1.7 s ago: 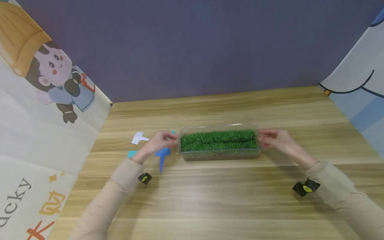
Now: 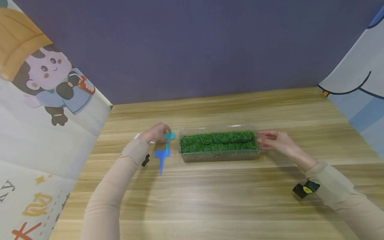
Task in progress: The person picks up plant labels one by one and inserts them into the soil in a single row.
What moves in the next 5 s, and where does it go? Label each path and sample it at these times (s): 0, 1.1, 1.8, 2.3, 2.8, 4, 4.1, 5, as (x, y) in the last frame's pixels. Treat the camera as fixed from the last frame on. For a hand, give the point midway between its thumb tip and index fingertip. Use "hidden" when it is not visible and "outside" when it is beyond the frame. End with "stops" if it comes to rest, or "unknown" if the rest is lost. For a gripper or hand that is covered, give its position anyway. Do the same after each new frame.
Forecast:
teal T-shaped plant label: (169, 138) (168, 138) (167, 137) (174, 127) (177, 121) (198, 109) (201, 110) (227, 113)
left hand: (170, 137) (171, 137) (169, 132) (174, 123) (176, 118) (197, 107) (201, 108) (229, 111)
right hand: (262, 137) (263, 137) (263, 136) (264, 127) stops

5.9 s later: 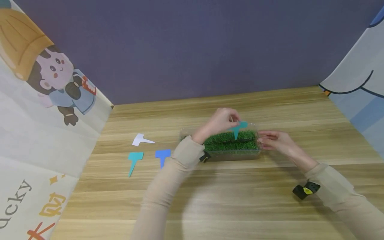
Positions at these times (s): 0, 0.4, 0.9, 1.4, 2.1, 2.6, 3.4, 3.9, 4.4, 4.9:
teal T-shaped plant label: (237, 128) (242, 130) (244, 131) (245, 130) (247, 132) (247, 134) stops
left hand: (243, 124) (248, 126) (250, 127) (251, 126) (253, 128) (254, 131) (253, 132) (254, 131) (254, 133) (245, 133)

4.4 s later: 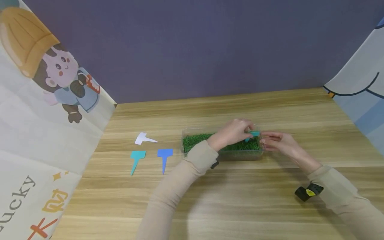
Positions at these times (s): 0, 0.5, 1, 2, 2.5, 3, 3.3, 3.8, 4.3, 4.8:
left hand: (257, 134) (248, 133) (234, 133) (204, 132) (189, 133) (179, 138) (175, 143) (171, 148) (170, 153) (170, 155)

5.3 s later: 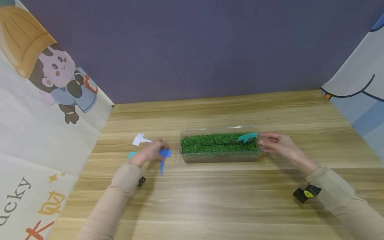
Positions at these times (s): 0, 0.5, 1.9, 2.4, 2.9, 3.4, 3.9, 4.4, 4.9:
blue T-shaped plant label: (163, 157) (163, 156) (159, 153) (160, 150) (162, 144) (163, 138) (170, 129) (180, 125) (193, 125)
left hand: (168, 156) (168, 156) (160, 149) (161, 146) (164, 140) (165, 134) (172, 125) (184, 121) (197, 122)

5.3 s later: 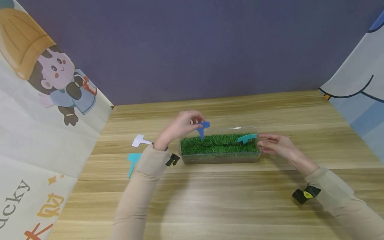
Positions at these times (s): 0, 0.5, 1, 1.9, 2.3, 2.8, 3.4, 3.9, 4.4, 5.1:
blue T-shaped plant label: (201, 128) (210, 129) (219, 132) (226, 136) (226, 137) (227, 139) stops
left hand: (206, 125) (216, 126) (225, 129) (232, 133) (233, 135) (234, 137) stops

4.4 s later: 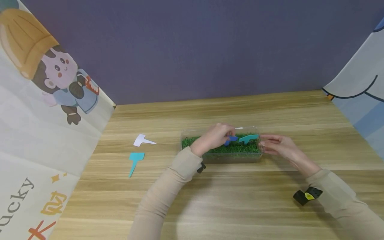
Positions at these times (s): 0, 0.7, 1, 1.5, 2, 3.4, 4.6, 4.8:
left hand: (235, 139) (236, 140) (236, 139) (229, 138) (218, 139) (177, 138) (155, 136) (150, 136)

